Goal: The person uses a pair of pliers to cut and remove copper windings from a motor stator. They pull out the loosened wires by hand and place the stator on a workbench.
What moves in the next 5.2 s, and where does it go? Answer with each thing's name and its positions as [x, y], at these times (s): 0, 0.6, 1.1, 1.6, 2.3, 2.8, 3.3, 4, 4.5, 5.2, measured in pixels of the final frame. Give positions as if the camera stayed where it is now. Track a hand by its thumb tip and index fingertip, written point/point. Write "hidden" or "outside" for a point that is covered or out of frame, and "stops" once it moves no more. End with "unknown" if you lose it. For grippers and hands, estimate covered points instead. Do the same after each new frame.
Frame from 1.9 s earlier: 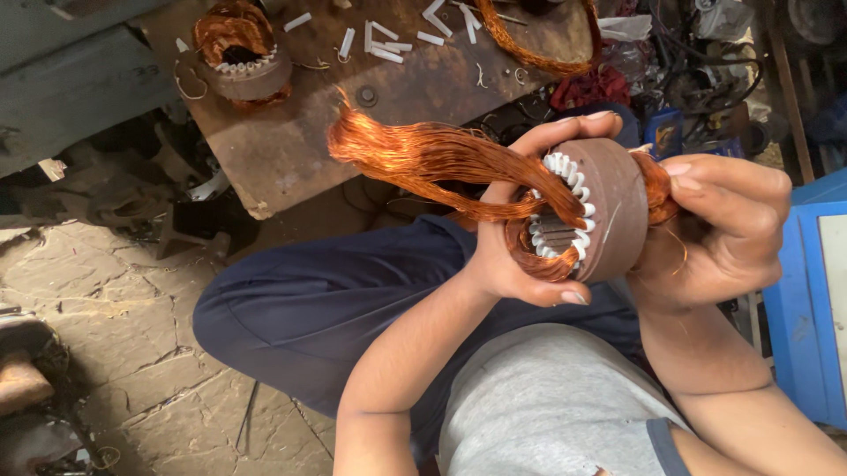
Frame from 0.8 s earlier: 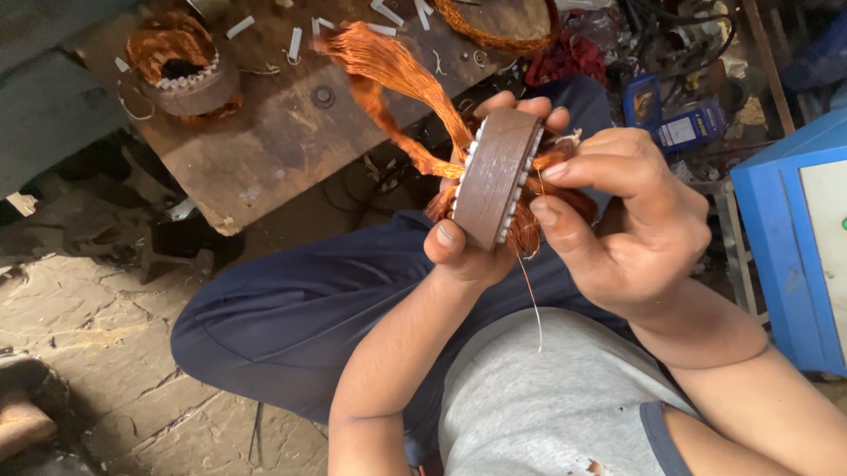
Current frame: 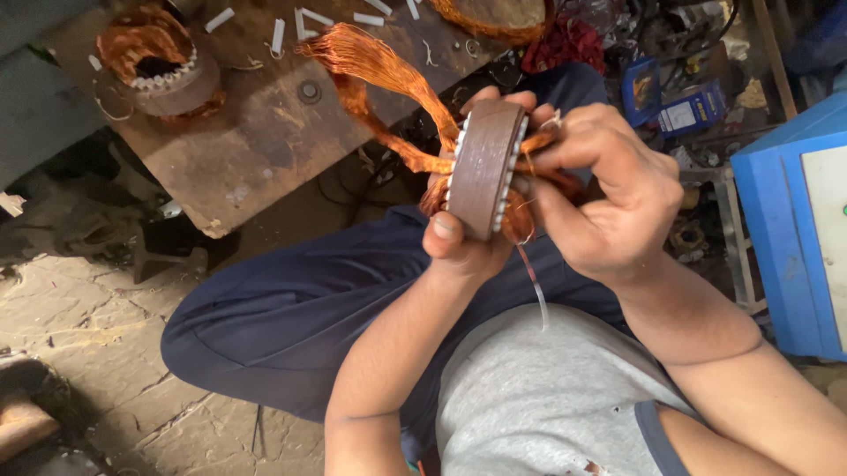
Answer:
motor stator with copper windings: [486, 169] [515, 175] [530, 180] [516, 176] [496, 102] [398, 165] [411, 162] [428, 159] [330, 159] [410, 197]
loose copper wire coil tied with string: [384, 86] [371, 100] [370, 140] [688, 201] [688, 110] [607, 241] [621, 234] [629, 172] [592, 171] [594, 175]
left hand: [445, 223]/[492, 105] [503, 250]/[480, 97] [565, 258]/[476, 107] [532, 188]/[489, 116] [506, 224]/[444, 95] [398, 277]/[327, 33] [420, 297]/[385, 42] [445, 267]/[341, 78] [374, 285]/[320, 165] [450, 314]/[301, 111]
right hand: [525, 166]/[542, 154] [552, 167]/[569, 153] [561, 149]/[575, 135] [572, 187]/[617, 129] [525, 160]/[500, 143] [463, 252]/[473, 216] [464, 231]/[481, 199] [523, 194]/[529, 185] [411, 130]/[423, 100] [517, 276]/[528, 269]

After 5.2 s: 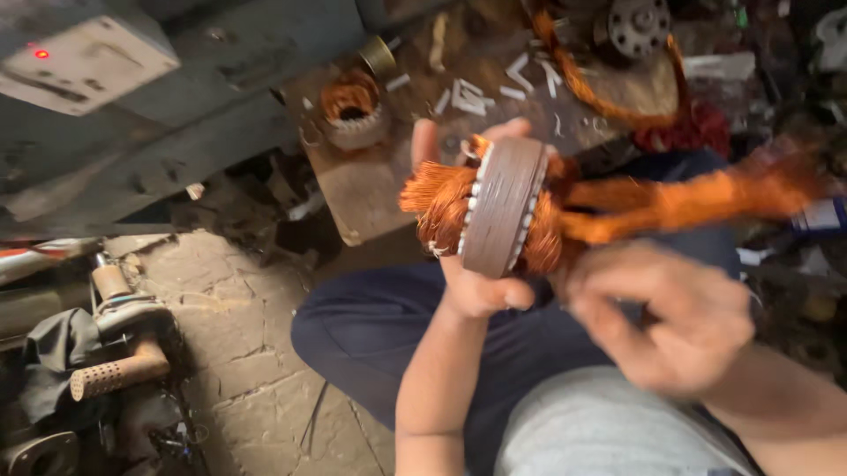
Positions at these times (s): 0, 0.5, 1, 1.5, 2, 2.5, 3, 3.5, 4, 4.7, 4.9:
motor stator with copper windings: [503, 206] [556, 212] [576, 225] [575, 197] [560, 216] [566, 207] [571, 206] [550, 202] [541, 193] [458, 120] [411, 112]
loose copper wire coil tied with string: [668, 205] [565, 233] [597, 245] [577, 203] [571, 223] [595, 216] [574, 198] [543, 190] [434, 147] [512, 162] [541, 160]
left hand: [525, 304]/[425, 133] [598, 258]/[417, 161] [613, 266]/[442, 134] [571, 240]/[540, 166] [590, 243]/[554, 160] [582, 245]/[542, 144] [592, 240]/[546, 137] [590, 244]/[522, 123] [570, 226]/[510, 116] [409, 170]/[446, 115] [369, 152]/[405, 108]
right hand: [586, 291]/[598, 285] [624, 184]/[610, 147] [612, 208]/[627, 172] [611, 248]/[616, 208] [586, 214]/[585, 198] [622, 212]/[602, 194] [593, 218]/[593, 198] [578, 232]/[548, 210] [553, 212]/[530, 193] [542, 197]/[562, 172] [647, 200]/[648, 186]

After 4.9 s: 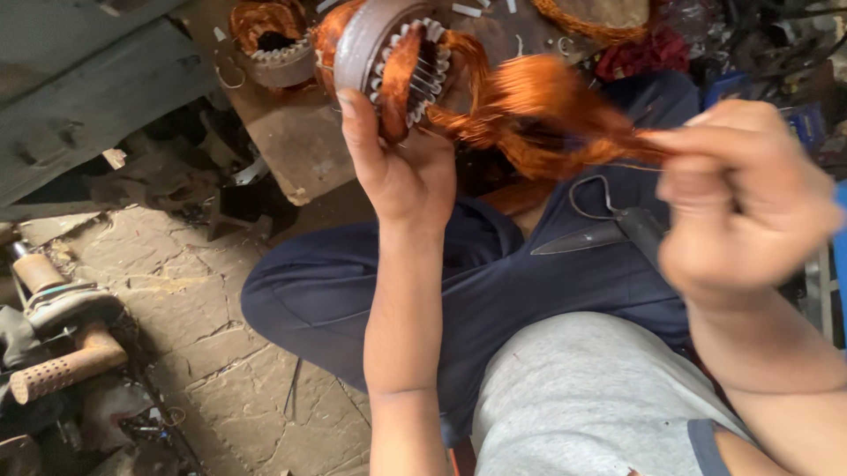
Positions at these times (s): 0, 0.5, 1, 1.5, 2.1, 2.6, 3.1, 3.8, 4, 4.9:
motor stator with copper windings: [388, 56] [368, 74] [349, 83] [338, 68] [411, 81] [403, 90] [398, 117] [418, 119] [421, 115] [407, 129]
loose copper wire coil tied with string: [543, 112] [561, 99] [568, 116] [589, 106] [509, 89] [488, 148] [619, 136] [625, 108] [630, 109] [622, 134]
left hand: [340, 106]/[381, 50] [314, 143]/[367, 67] [299, 162]/[345, 65] [278, 142]/[345, 77] [387, 154]/[411, 85] [341, 150]/[386, 90] [334, 215]/[389, 77] [361, 217]/[381, 55] [374, 205]/[400, 61] [342, 236]/[408, 80]
right hand: [665, 159]/[665, 142] [729, 71]/[710, 74] [786, 99]/[756, 96] [842, 90]/[819, 72] [522, 137]/[543, 73] [514, 89]/[504, 55] [453, 158]/[462, 127] [486, 173]/[464, 153] [485, 171]/[465, 145] [452, 172]/[469, 150]

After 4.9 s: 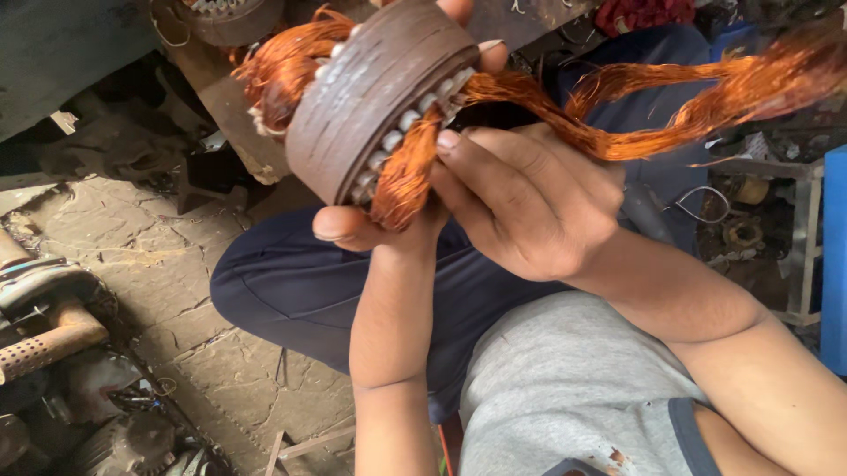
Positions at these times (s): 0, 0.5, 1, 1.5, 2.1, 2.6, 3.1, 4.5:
motor stator with copper windings: [381, 106] [420, 101] [322, 91] [313, 78] [527, 150] [614, 205] [622, 207] [624, 184]
loose copper wire coil tied with string: [648, 116] [645, 94] [577, 89] [512, 58] [519, 11] [636, 15] outside [621, 179]
left hand: [306, 240]/[381, 39] [383, 227]/[384, 90] [313, 212]/[327, 77] [296, 180]/[323, 98] [589, 255]/[320, 86] [651, 272]/[494, 116] [655, 273]/[466, 111] [627, 275]/[529, 104]
right hand: [437, 164]/[457, 139] [453, 158]/[493, 132] [472, 156]/[494, 151] [458, 25]/outside [583, 140]/[535, 74] [639, 144]/[616, 111] [646, 158]/[636, 132] [618, 147]/[611, 125]

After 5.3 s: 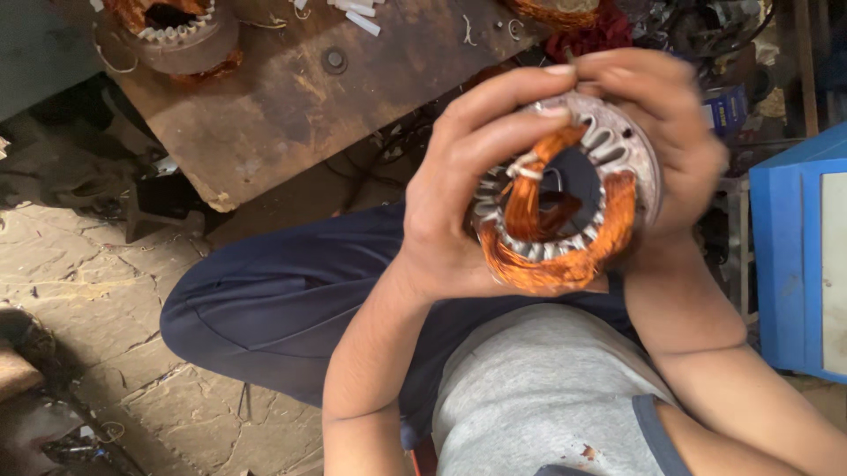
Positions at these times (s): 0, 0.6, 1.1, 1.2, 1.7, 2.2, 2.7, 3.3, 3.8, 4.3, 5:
motor stator with copper windings: [566, 192] [571, 195] [594, 216] [603, 220] [616, 219] [597, 214] [602, 214] [603, 222] [573, 197] [458, 138] [411, 129]
loose copper wire coil tied with string: [532, 185] [532, 190] [583, 203] [592, 213] [615, 212] [584, 221] [585, 215] [582, 229] [554, 210] [556, 192] [499, 226]
left hand: [607, 280]/[548, 112] [611, 267]/[546, 104] [628, 273]/[587, 124] [636, 270]/[604, 140] [632, 277]/[609, 130] [625, 268]/[579, 159] [620, 236]/[586, 122] [633, 254]/[599, 126] [615, 279]/[534, 124] [447, 267]/[437, 59] [331, 250]/[465, 77]
right hand: [595, 137]/[604, 109] [574, 159]/[589, 112] [615, 143]/[605, 128] [630, 145]/[616, 135] [592, 173]/[583, 170] [599, 159]/[585, 165] [592, 157]/[591, 157] [562, 171]/[573, 172] [576, 147]/[565, 129] [586, 206]/[580, 188] [537, 242]/[541, 226]

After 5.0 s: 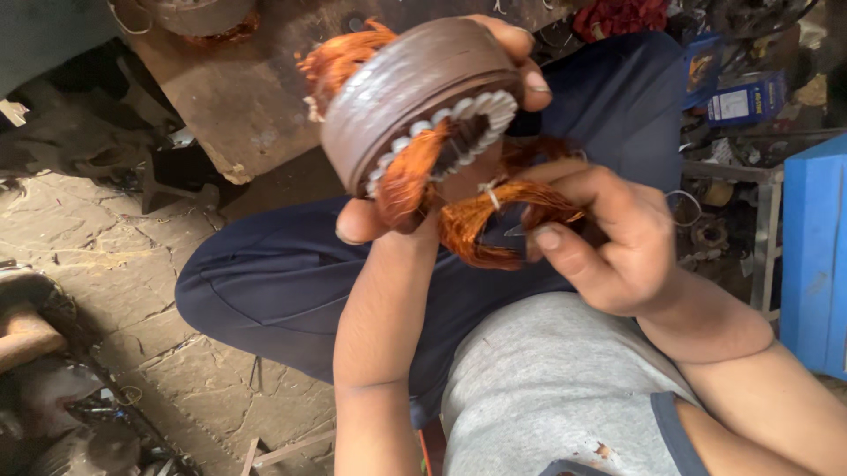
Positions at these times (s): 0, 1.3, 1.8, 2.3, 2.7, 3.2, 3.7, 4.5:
motor stator with copper windings: [418, 108] [451, 117] [435, 110] [457, 109] [490, 119] [449, 95] [475, 90] [429, 86]
loose copper wire coil tied with string: [510, 214] [585, 149] [583, 162] [593, 172] [596, 184] [577, 194] [576, 177] [560, 190]
left hand: [334, 236]/[478, 52] [393, 244]/[442, 41] [436, 95]/[512, 54] [365, 221]/[516, 44] [399, 225]/[459, 93] [342, 206]/[504, 40] [388, 181]/[534, 28] [357, 204]/[474, 34]
right hand: [549, 231]/[555, 214] [599, 177]/[631, 142] [604, 192]/[623, 157] [611, 194]/[632, 160] [618, 196]/[644, 160] [605, 192]/[621, 166] [605, 181]/[617, 155] [602, 183]/[606, 163]

